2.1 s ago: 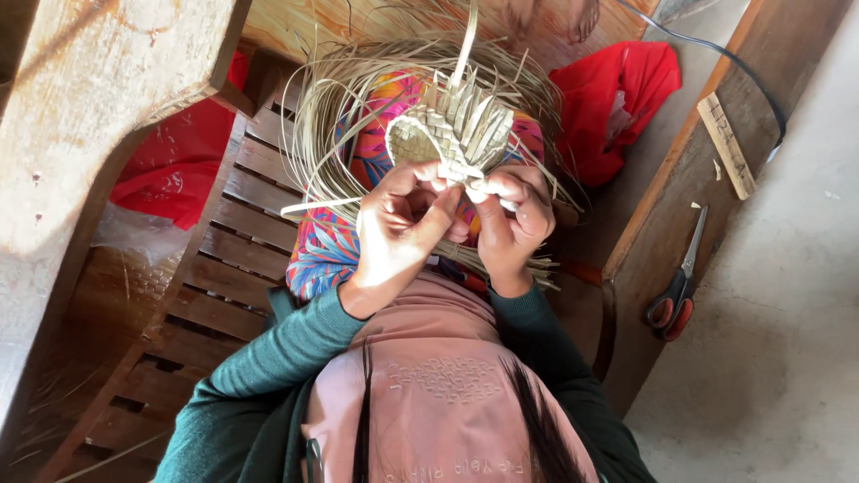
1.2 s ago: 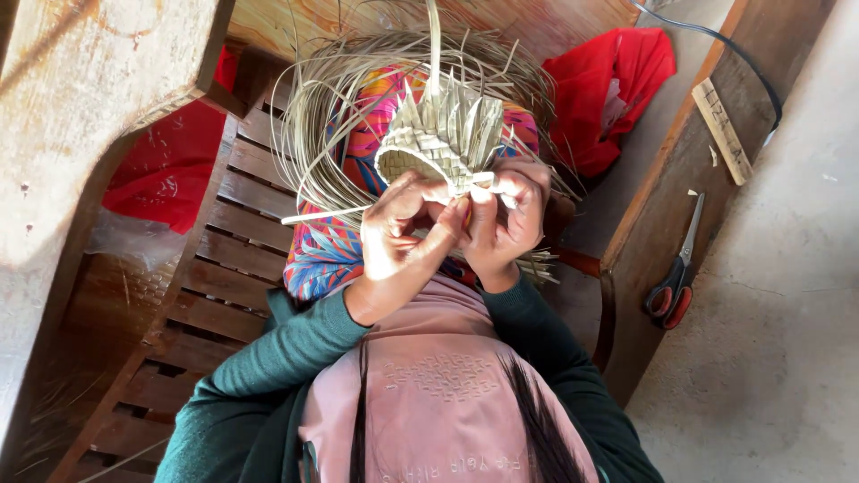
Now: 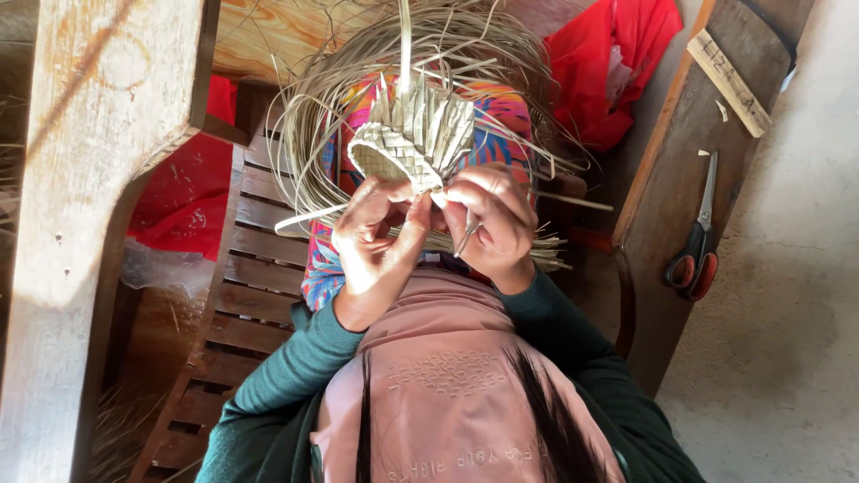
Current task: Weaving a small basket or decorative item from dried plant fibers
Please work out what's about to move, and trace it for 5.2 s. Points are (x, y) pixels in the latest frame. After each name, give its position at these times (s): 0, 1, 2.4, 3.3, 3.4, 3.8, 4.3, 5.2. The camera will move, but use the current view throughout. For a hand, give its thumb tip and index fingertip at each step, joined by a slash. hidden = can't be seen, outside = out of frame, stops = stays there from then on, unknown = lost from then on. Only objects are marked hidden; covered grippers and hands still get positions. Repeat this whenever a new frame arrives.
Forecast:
small woven fiber basket: (413, 138) (415, 144) (425, 134) (404, 138) (404, 141) (406, 155) (428, 132) (376, 150)
small metal weaving tool: (467, 233) (479, 180) (460, 228) (460, 177) (461, 175) (471, 176) (494, 165) (415, 150)
left hand: (420, 195)/(423, 195) (448, 199)/(436, 185) (439, 174)/(440, 178) (448, 181)/(429, 161) (433, 179)/(418, 172) (449, 190)/(422, 181) (448, 168)/(432, 163) (392, 166)/(388, 152)
right hand: (446, 193)/(446, 193) (454, 191)/(457, 182) (446, 196)/(447, 193) (434, 166)/(450, 172) (436, 169)/(451, 169) (442, 171)/(451, 177) (461, 159)/(474, 160) (400, 162)/(404, 164)

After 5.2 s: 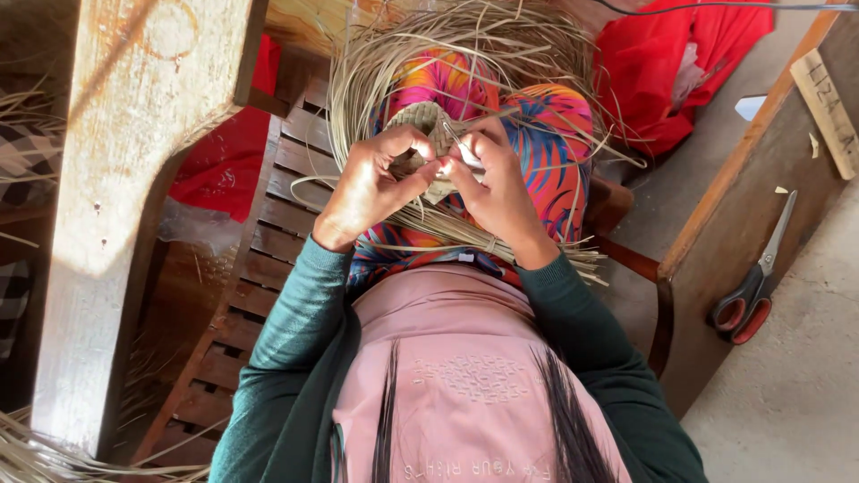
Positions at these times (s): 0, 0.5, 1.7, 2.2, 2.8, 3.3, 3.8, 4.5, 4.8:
small woven fiber basket: (424, 148) (423, 149) (413, 152) (414, 156) (404, 154) (400, 149) (400, 146) stops
small metal weaving tool: (464, 150) (465, 157) (470, 164) (470, 165) (456, 175) (440, 178) (442, 167) (443, 155) (455, 152)
left hand: (439, 168)/(438, 155) (434, 179)/(424, 156) (423, 185)/(421, 154) (407, 174)/(392, 139) (400, 182)/(394, 172) (410, 185)/(398, 185) (401, 173)/(393, 169) (403, 166)/(397, 163) (409, 174)/(393, 167)
right hand: (447, 161)/(451, 164) (442, 172)/(449, 166) (438, 174)/(447, 175) (441, 178)/(443, 169) (422, 184)/(433, 183) (424, 177)/(438, 164) (421, 170)/(431, 176) (424, 163)/(439, 170) (431, 159)/(448, 149)

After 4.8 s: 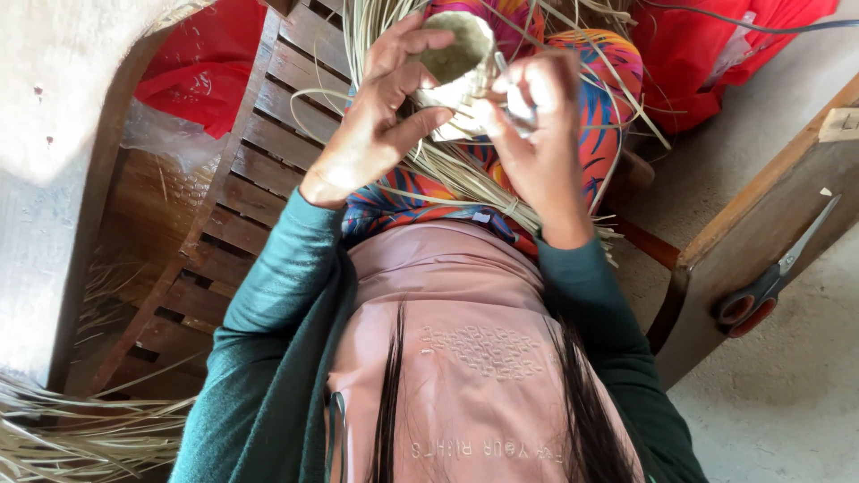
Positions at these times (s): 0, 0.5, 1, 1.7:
small woven fiber basket: (454, 70) (461, 87) stops
small metal weaving tool: (515, 95) (501, 80) (497, 82) (488, 74)
left hand: (453, 114)/(434, 102) (461, 107)/(462, 95) (478, 96)/(465, 90) (478, 91)/(467, 91)
right hand: (484, 99)/(508, 89) (476, 95)/(507, 108) (484, 97)/(512, 109) (490, 88)/(508, 97)

